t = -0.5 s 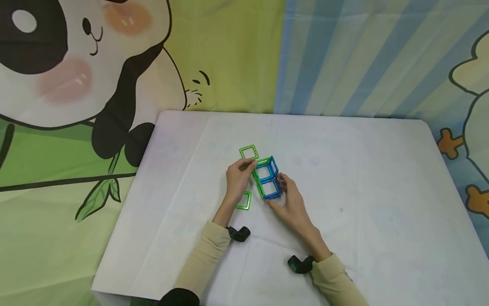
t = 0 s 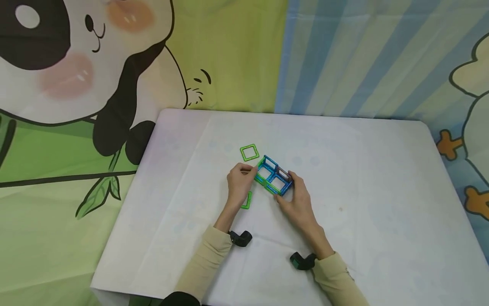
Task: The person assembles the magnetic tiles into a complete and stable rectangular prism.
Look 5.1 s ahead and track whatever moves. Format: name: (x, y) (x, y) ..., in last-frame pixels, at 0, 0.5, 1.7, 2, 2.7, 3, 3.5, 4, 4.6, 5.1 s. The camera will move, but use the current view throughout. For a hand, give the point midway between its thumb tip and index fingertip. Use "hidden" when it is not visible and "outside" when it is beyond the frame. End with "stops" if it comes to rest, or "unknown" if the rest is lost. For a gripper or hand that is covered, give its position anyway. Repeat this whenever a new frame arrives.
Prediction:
green square magnetic tile: (244, 200) (244, 200) (246, 199) (247, 200) (253, 197) (264, 189) (282, 174) (285, 171) stops
left hand: (253, 168) (255, 172) (246, 201) (244, 199) (254, 198) (268, 190) (285, 176) (289, 172) (286, 165) (253, 148)
right hand: (281, 184) (285, 178) stops

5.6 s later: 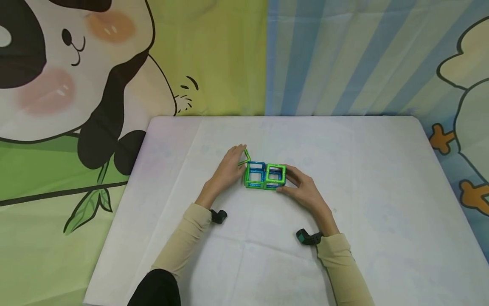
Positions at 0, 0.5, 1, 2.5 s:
green square magnetic tile: (242, 156) (242, 158) (236, 158) (257, 172)
left hand: (243, 155) (241, 157) (236, 156) (258, 170)

